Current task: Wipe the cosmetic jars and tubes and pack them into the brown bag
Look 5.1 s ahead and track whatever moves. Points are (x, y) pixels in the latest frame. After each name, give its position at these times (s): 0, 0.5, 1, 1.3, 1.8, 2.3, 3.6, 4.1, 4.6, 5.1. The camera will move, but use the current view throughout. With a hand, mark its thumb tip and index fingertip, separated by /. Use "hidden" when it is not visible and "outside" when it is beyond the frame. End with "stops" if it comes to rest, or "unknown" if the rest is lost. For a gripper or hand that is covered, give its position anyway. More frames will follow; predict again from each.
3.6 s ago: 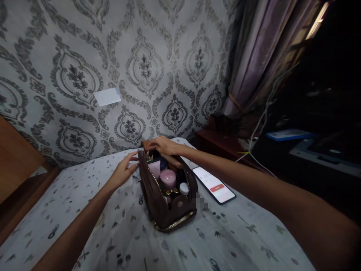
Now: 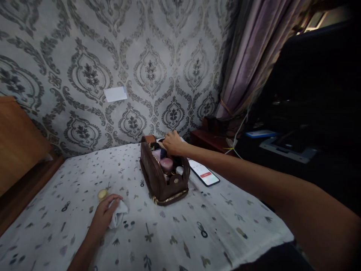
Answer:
beige cosmetic tube: (165, 147) (163, 145) (171, 158) (172, 157) (171, 160) (170, 160) hidden (164, 151) (163, 152) (171, 159)
right hand: (168, 151)/(165, 146) (166, 147)/(165, 141) (171, 153)/(170, 154) (172, 158)/(168, 152) (170, 163)/(168, 156) (170, 159)/(170, 156) unknown

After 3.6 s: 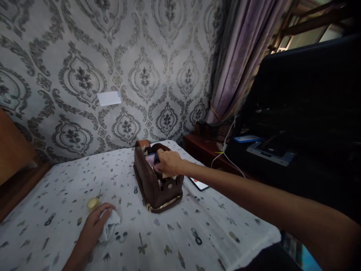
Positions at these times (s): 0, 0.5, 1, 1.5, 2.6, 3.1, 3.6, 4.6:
beige cosmetic tube: hidden (158, 155) (157, 156) (164, 163) (166, 167) stops
crumpled white wipe: (109, 225) (110, 225) (109, 226) (109, 225) (110, 226) (109, 226) (117, 207) (137, 170)
left hand: (113, 207)/(115, 210) (114, 207)/(115, 210) (113, 208)/(114, 210) (112, 207)/(115, 211) (114, 208)/(115, 211) (113, 208)/(115, 210) (118, 191)/(120, 188) (140, 160)/(139, 156)

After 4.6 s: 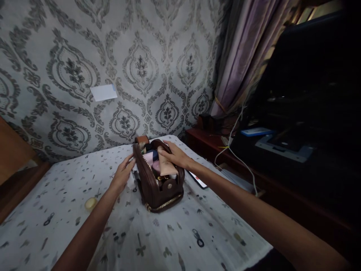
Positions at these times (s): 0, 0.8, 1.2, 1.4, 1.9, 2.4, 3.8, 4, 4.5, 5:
beige cosmetic tube: (166, 163) (163, 155) (166, 146) (164, 153) (165, 155) (165, 156) (162, 165) stops
crumpled white wipe: (134, 169) (128, 193) (129, 201) (127, 202) (125, 207) (135, 196) (142, 160) (142, 159) (138, 162) hidden
left hand: (136, 158)/(137, 154) (134, 177)/(133, 176) (134, 183)/(133, 183) (131, 185)/(131, 186) (129, 188)/(128, 189) (139, 182)/(139, 182) (139, 154)/(139, 151) (138, 155)/(138, 152) (139, 157)/(139, 155) (158, 178)/(161, 175)
right hand: (157, 152)/(158, 146) (168, 161)/(159, 158) (170, 146)/(166, 147) (167, 155)/(163, 154) (169, 154)/(168, 157) (167, 131)/(170, 134) (161, 152)/(157, 152) (160, 154)/(156, 153) (162, 157)/(160, 156) (164, 149)/(160, 142)

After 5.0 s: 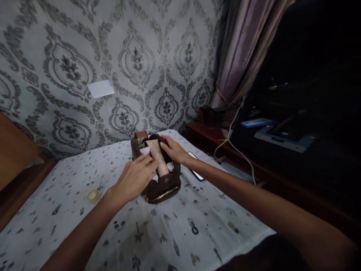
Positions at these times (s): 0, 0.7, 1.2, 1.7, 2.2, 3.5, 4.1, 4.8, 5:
crumpled white wipe: hidden hidden (102, 176) (99, 186) (97, 194) (102, 216) hidden hidden hidden
small jar with yellow lid: (94, 196) (94, 196) (94, 196) hidden hidden (108, 208) stops
left hand: (153, 170)/(156, 167) (160, 174)/(163, 163) (103, 164)/(104, 167) (94, 188)/(96, 187) (102, 191)/(100, 193) (104, 198)/(101, 214) (141, 145)/(150, 145) (154, 148)/(158, 149) (154, 148)/(157, 149)
right hand: (160, 143)/(156, 137) (153, 148)/(149, 138) (162, 148)/(158, 140) (137, 210)/(123, 209) (106, 212)/(105, 196) (103, 219)/(103, 206) (103, 221)/(105, 209) (104, 219)/(105, 207) (105, 219)/(104, 203)

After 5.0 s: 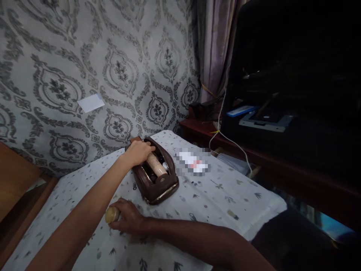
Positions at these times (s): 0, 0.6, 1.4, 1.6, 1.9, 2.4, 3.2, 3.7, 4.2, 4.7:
small jar with yellow lid: (112, 215) (111, 214) (112, 215) (112, 215) (111, 215) (166, 210) (173, 178) (170, 180) (171, 178) (173, 175)
left hand: (147, 151)/(150, 152) (145, 152)/(153, 152) (150, 167)/(153, 159) (149, 166)/(154, 158) (152, 168)/(157, 163) (148, 161)/(154, 160) (147, 160)/(152, 159) (147, 160)/(152, 157) stops
right hand: (108, 228)/(106, 212) (108, 227)/(105, 210) (109, 228)/(106, 212) (109, 228)/(106, 213) (110, 229)/(107, 214) (157, 219)/(156, 211) (171, 184)/(159, 171) (169, 185)/(162, 168) (173, 177)/(169, 174) (171, 179)/(163, 168)

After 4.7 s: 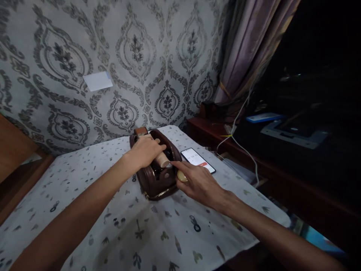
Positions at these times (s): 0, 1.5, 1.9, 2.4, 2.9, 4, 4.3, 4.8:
beige cosmetic tube: (161, 158) (159, 157) (162, 157) (159, 152) (158, 149) (161, 159) stops
crumpled white wipe: hidden hidden hidden (146, 140) (140, 150) (137, 149) (138, 149) (146, 149)
small jar with yellow lid: (182, 175) (180, 181) (180, 180) (171, 165) hidden hidden hidden (171, 134)
left hand: (154, 151)/(161, 150) (156, 151)/(162, 154) (156, 152)/(163, 155) (148, 141)/(149, 141) (153, 150)/(149, 142) (150, 144)/(156, 138) (147, 143)/(150, 143) (151, 151)/(152, 143)
right hand: (179, 178)/(170, 165) (180, 178)/(172, 163) (180, 180)/(171, 164) (165, 162)/(168, 162) (158, 166)/(158, 148) (154, 142)/(153, 132) (156, 138)/(159, 139) (162, 138)/(164, 139)

